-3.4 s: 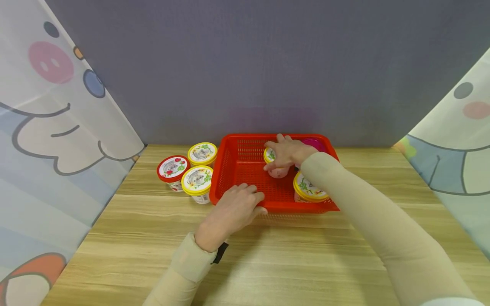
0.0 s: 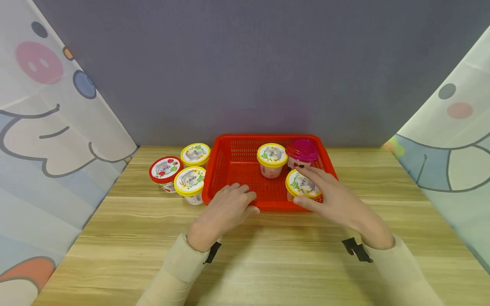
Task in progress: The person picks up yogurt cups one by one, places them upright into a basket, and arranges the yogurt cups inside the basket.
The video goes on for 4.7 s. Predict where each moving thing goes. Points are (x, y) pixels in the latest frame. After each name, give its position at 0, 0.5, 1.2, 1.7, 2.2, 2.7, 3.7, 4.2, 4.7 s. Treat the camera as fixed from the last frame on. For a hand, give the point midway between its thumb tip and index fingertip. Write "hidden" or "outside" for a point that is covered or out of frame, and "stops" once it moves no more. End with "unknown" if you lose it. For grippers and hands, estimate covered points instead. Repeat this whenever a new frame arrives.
left hand: (254, 213) (255, 212) (254, 213) (254, 213) (255, 212) (244, 192) (200, 172) (201, 179) (202, 181)
right hand: (297, 186) (299, 196) (305, 212) (310, 213) stops

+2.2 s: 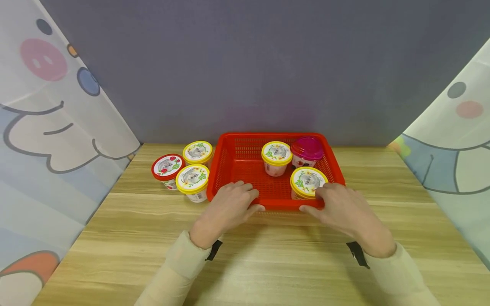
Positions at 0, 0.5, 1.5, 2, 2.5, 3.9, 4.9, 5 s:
left hand: (257, 212) (245, 191) (202, 170) (203, 177) (204, 179) (203, 185) (195, 170) (195, 167)

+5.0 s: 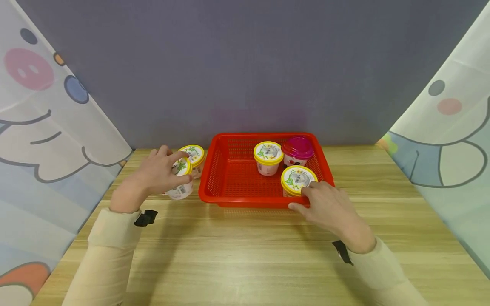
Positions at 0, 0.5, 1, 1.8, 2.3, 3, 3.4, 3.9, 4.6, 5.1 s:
yogurt cup with yellow lid: (178, 178) (186, 168) (208, 163) (238, 157) (247, 161) (258, 176) (262, 181) stops
left hand: (185, 167) (195, 157) (218, 153) (251, 150) (263, 155) (275, 169) (279, 177) (283, 178) (285, 176) (282, 158)

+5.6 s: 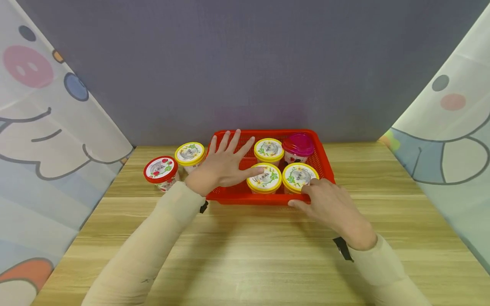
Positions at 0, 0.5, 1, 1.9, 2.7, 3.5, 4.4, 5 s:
yogurt cup with red lid: (162, 173) (162, 173) (162, 173) (162, 173) (166, 173) (166, 173) (163, 167) (165, 151)
left hand: (257, 153) (232, 153) (200, 150) (173, 158) (172, 162) (170, 162) (165, 153) (170, 137)

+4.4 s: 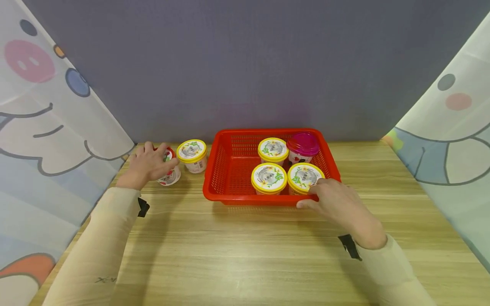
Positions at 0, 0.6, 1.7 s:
yogurt cup with red lid: (166, 167) (170, 151) (199, 131)
left hand: (168, 153) (173, 136) (207, 114)

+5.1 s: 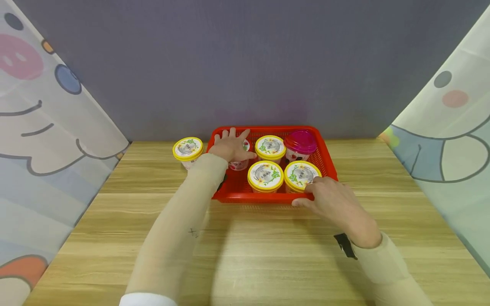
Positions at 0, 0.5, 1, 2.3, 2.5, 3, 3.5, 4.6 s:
yogurt cup with yellow lid: (189, 154) (189, 154) (189, 154) (189, 154) (188, 155) (189, 158) (182, 157) (186, 144)
left hand: (252, 142) (245, 132) (226, 125) (198, 142) (197, 143) (196, 145) (189, 144) (194, 133)

